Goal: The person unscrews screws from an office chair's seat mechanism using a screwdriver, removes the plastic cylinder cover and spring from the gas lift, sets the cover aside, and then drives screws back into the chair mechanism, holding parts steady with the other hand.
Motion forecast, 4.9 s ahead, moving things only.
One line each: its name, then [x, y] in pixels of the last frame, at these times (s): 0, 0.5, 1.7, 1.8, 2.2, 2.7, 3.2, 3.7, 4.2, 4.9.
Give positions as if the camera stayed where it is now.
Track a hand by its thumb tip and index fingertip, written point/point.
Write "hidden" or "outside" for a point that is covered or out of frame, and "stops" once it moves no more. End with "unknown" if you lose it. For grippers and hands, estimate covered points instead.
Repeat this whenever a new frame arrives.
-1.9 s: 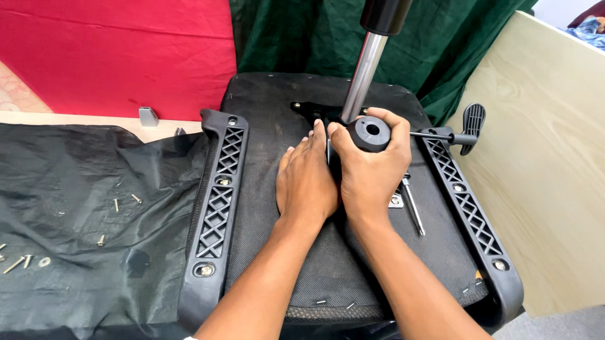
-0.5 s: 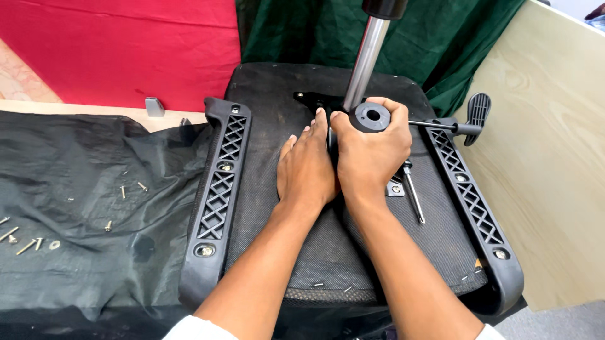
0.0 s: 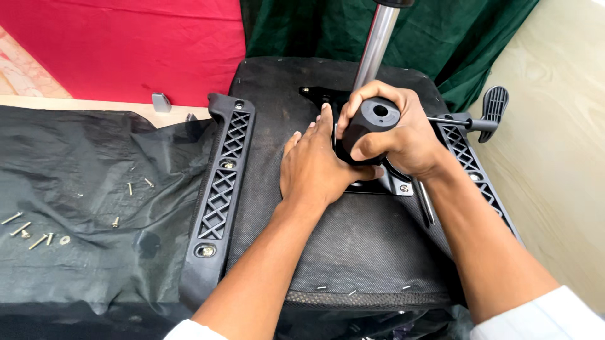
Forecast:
black plastic cylinder cover knob: [371, 129] [375, 123] [333, 114] [340, 112] [335, 111] [343, 116] [338, 113] [316, 115] [340, 129] [328, 139]
black-handled screwdriver: [423, 189] [423, 189] [423, 189] [423, 189] [423, 189] [423, 189] [423, 189] [423, 189] [423, 189] [410, 173]
left hand: [382, 179]/[319, 103] [370, 180]/[320, 108] [368, 175]/[316, 103] [354, 159]/[316, 97] [374, 176]/[315, 103] [379, 179]/[316, 106] [340, 153]/[316, 104] [375, 179]/[314, 105] [375, 180]/[313, 105] [340, 184]/[310, 134]
right hand: [358, 152]/[352, 113] [344, 140]/[361, 104] [335, 135]/[358, 102] [333, 116]/[364, 98] [348, 146]/[351, 109] [347, 137]/[348, 111] [342, 116]/[364, 100] [358, 162]/[345, 121] [376, 149]/[394, 118] [403, 151]/[412, 146]

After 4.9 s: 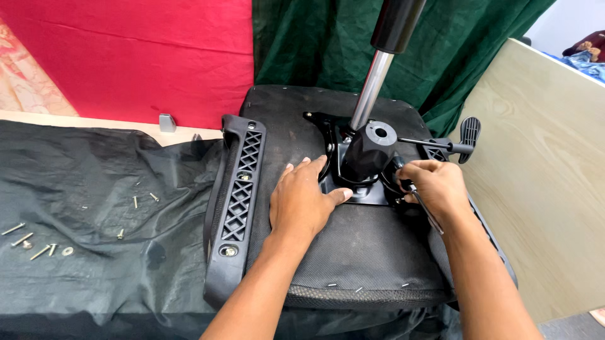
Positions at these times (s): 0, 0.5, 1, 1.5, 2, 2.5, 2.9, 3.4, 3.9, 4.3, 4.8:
black plastic cylinder cover knob: [370, 150] [370, 150] [370, 150] [370, 150] [370, 150] [370, 150] [370, 150] [370, 150] [370, 150] [370, 150] [367, 138]
black-handled screwdriver: [411, 187] [405, 162] [353, 133] [357, 129] [355, 128] [343, 123] [348, 122] [411, 149] [424, 189] [421, 190] [414, 190]
left hand: [348, 198]/[320, 154] [324, 198]/[314, 169] [308, 191]/[312, 178] [314, 193]/[315, 187] [320, 197]/[313, 185] [324, 197]/[314, 183] [323, 198]/[314, 185] [341, 203]/[321, 176] [345, 203]/[333, 174] [353, 204]/[335, 169] [351, 190]/[342, 150]
right hand: [400, 172]/[406, 168] [405, 157]/[437, 120] [340, 148]/[391, 79] [343, 142]/[392, 76] [345, 114]/[373, 77] [333, 107]/[347, 69] [340, 101]/[345, 66] [449, 119]/[462, 101] [412, 178]/[415, 164] [406, 146]/[409, 130] [348, 136]/[372, 124]

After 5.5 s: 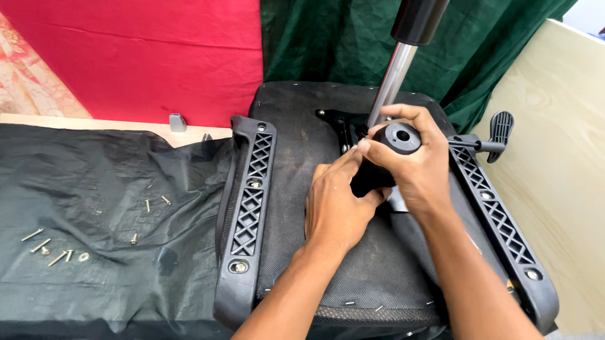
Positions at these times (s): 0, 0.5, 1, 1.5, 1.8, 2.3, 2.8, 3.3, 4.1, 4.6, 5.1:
black plastic cylinder cover knob: [390, 151] [396, 149] [401, 149] [400, 151] [394, 148] [392, 145] [401, 148] [403, 151] [412, 146] [404, 149] [402, 148]
left hand: [386, 193]/[364, 150] [385, 202]/[370, 166] [382, 202]/[370, 172] [388, 194]/[371, 166] [386, 192]/[369, 164] [381, 187]/[368, 160] [375, 186]/[367, 165] [377, 189]/[368, 161] [373, 189]/[368, 158] [377, 189]/[372, 158] [372, 187]/[365, 159]
right hand: [364, 149]/[384, 119] [372, 156]/[379, 128] [364, 149]/[383, 123] [379, 168]/[375, 130] [365, 155]/[379, 123] [368, 147]/[379, 122] [359, 138]/[389, 122] [368, 157]/[379, 125] [365, 134]/[402, 126] [380, 168]/[378, 131] [361, 139]/[392, 121]

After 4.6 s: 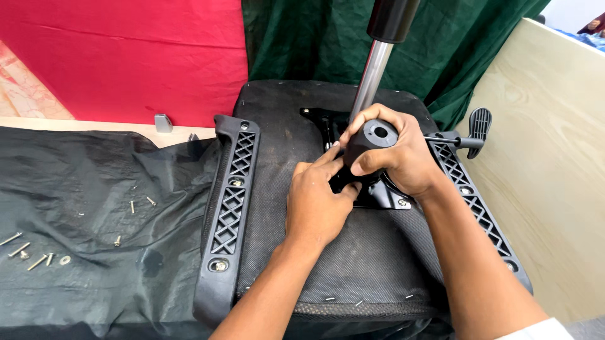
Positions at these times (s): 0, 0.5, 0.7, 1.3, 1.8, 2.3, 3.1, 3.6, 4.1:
right hand: [358, 167]/[355, 131] [339, 139]/[369, 121] [346, 134]/[372, 124] [359, 169]/[351, 128] [351, 138]/[374, 128] [366, 175]/[348, 134] [349, 159]/[356, 129] [339, 147]/[382, 126] [353, 159]/[376, 132]

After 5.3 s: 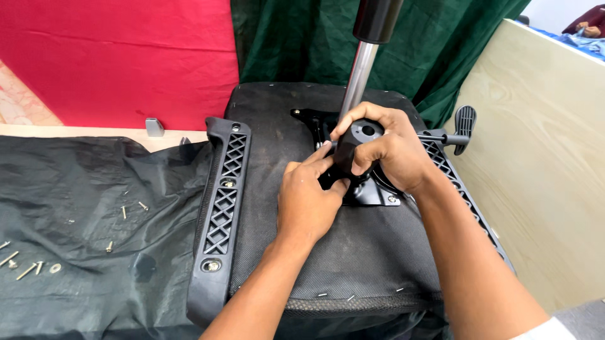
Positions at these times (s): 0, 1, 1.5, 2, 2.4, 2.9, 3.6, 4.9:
left hand: [345, 184]/[343, 157] [346, 183]/[341, 154] [344, 182]/[340, 157] [347, 184]/[342, 154] [347, 183]/[341, 154] [346, 184]/[341, 158] [377, 183]/[344, 121] [374, 163]/[359, 124]
right hand: [359, 166]/[344, 132] [347, 149]/[363, 121] [333, 136]/[382, 115] [362, 159]/[365, 109] [340, 149]/[394, 123] [335, 137]/[386, 123] [361, 163]/[369, 117] [346, 133]/[384, 132]

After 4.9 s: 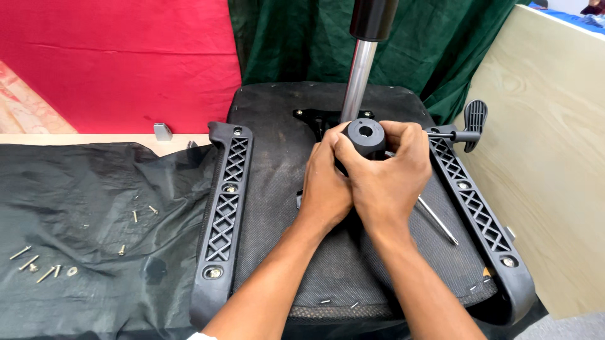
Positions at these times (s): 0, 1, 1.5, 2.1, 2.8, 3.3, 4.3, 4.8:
left hand: [371, 164]/[354, 124] [368, 159]/[343, 132] [377, 164]/[348, 122] [371, 166]/[351, 113] [379, 161]/[341, 128] [375, 171]/[351, 128] [375, 170]/[343, 135] [374, 181]/[355, 127]
right hand: [339, 135]/[379, 132] [331, 144]/[374, 125] [347, 152]/[376, 115] [343, 153]/[366, 125] [328, 146]/[368, 127] [347, 157]/[372, 108] [334, 155]/[374, 131] [343, 167]/[364, 106]

